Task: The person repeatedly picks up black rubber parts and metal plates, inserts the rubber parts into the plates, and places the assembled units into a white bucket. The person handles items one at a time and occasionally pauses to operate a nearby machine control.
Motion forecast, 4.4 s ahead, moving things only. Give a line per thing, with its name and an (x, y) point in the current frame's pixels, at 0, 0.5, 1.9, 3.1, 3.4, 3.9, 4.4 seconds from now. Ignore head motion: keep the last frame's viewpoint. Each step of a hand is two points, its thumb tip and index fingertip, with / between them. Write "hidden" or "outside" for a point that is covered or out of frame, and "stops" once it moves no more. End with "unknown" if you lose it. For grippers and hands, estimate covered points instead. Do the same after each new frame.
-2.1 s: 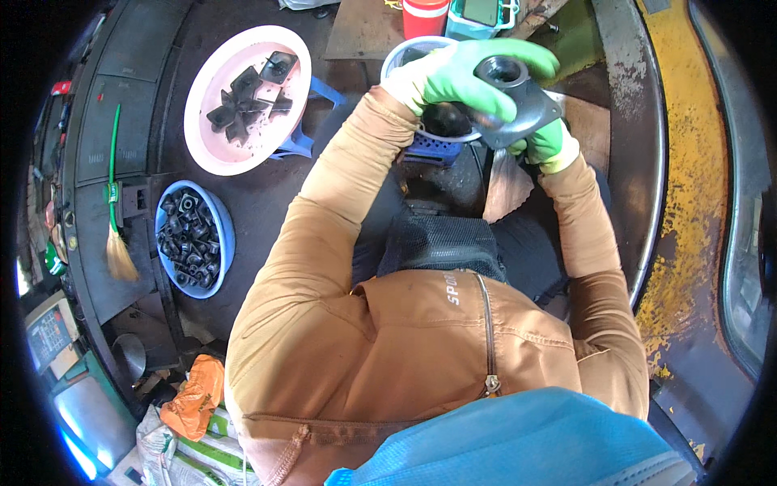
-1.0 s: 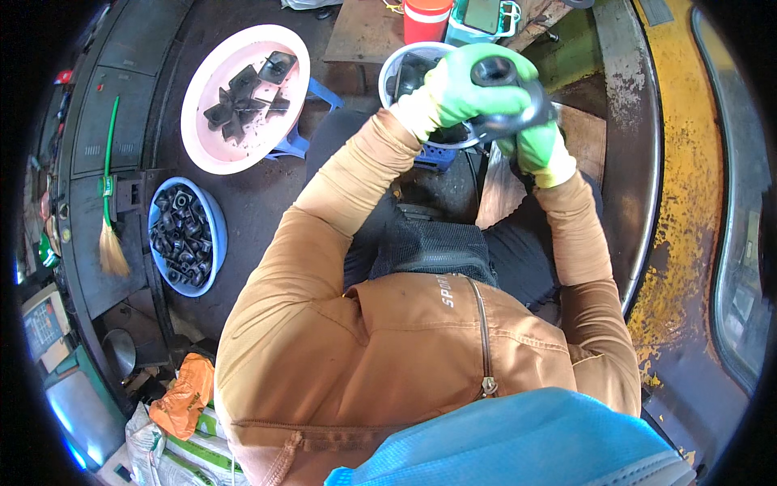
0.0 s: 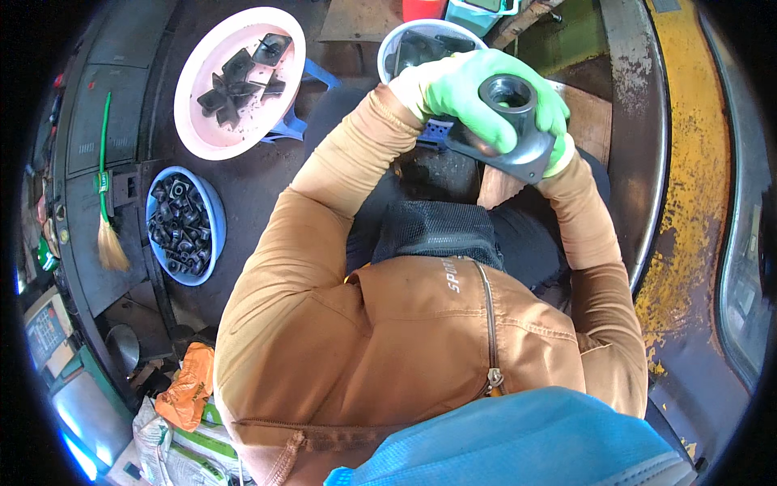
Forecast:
black horn-shaped part with square flange: (505, 126) outside hidden hidden hidden hidden hidden
small dark trimming knife: hidden (556, 58) (526, 107) (420, 139) (440, 135) (404, 118) (365, 113)
left hand: (513, 149)/(547, 124) outside (268, 230)/(265, 223) (445, 104)/(453, 102) (460, 112)/(468, 117) (413, 96)/(421, 107) (365, 86)/(374, 95)
right hand: (491, 129)/(477, 95) (578, 40)/(539, 38) (515, 62)/(501, 72) (702, 437)/(688, 466) (703, 418)/(707, 418) unknown

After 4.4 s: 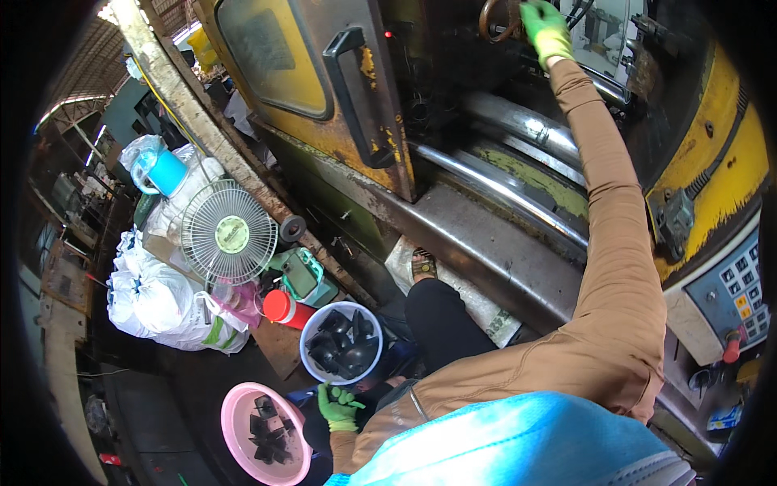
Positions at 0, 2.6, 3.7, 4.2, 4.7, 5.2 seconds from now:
small dark trimming knife: (336, 396) hidden (382, 398) hidden hidden hidden
yellow sliding machine door with window: (303, 97) (338, 116) (469, 203) stops
left hand: (321, 385)/(330, 384) (323, 361)/(327, 355) (378, 381)/(378, 389) (370, 383)/(373, 390) stops
right hand: (521, 7)/(523, 8) (391, 87)/(398, 81) (547, 139)/(540, 128) (537, 134)/(532, 130) (536, 137)/(528, 130) (534, 143)/(528, 131)

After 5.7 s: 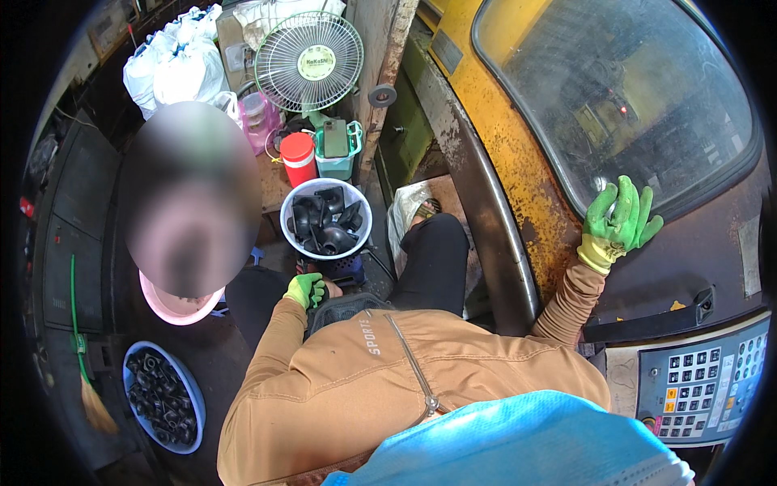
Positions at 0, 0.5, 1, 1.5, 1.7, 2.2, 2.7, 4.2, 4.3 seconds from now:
small dark trimming knife: hidden hidden (308, 259) (313, 227) (346, 177) (368, 160) (385, 148) hidden hidden
left hand: (317, 274)/(318, 278) (317, 273)/(315, 280) (322, 259)/(324, 264) (307, 207)/(320, 200) (333, 176)/(354, 149) (333, 220)/(337, 209) (317, 172)/(322, 170) (352, 184)/(339, 161) (351, 184)/(339, 161)
right hand: (616, 187)/(622, 179) (617, 186)/(623, 179) (618, 183)/(622, 174) (600, 175)/(610, 165) (389, 168)/(385, 151) (387, 135)/(385, 140) (370, 149)/(370, 149) (332, 197)/(337, 168) (332, 197)/(337, 168)

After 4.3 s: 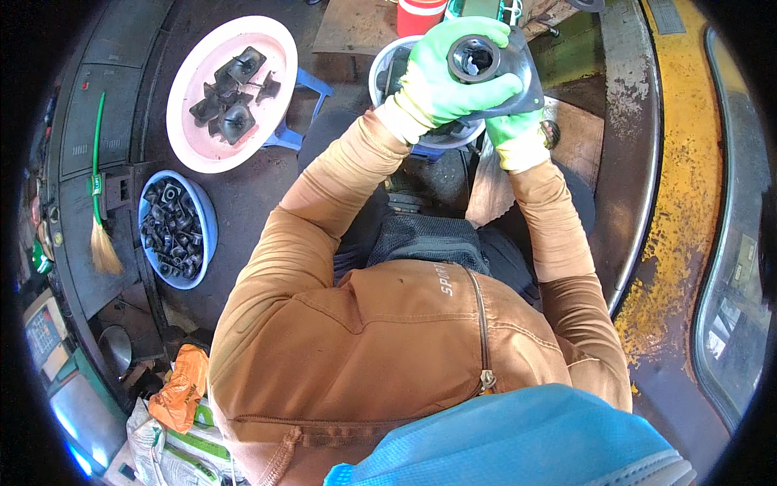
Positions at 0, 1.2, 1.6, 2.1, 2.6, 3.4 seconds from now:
black horn-shaped part with square flange: (492, 73) (498, 68) (497, 74) (493, 90) (476, 138) (489, 82)
left hand: (508, 89)/(504, 47) (491, 92)/(498, 30) (516, 99)/(507, 45) (499, 120)/(516, 77) (467, 169)/(513, 135) (502, 105)/(505, 59)
right hand: (464, 86)/(489, 50) (489, 85)/(490, 58) (471, 84)/(489, 58) (485, 110)/(486, 75) (481, 123)/(471, 94) (462, 113)/(477, 62)

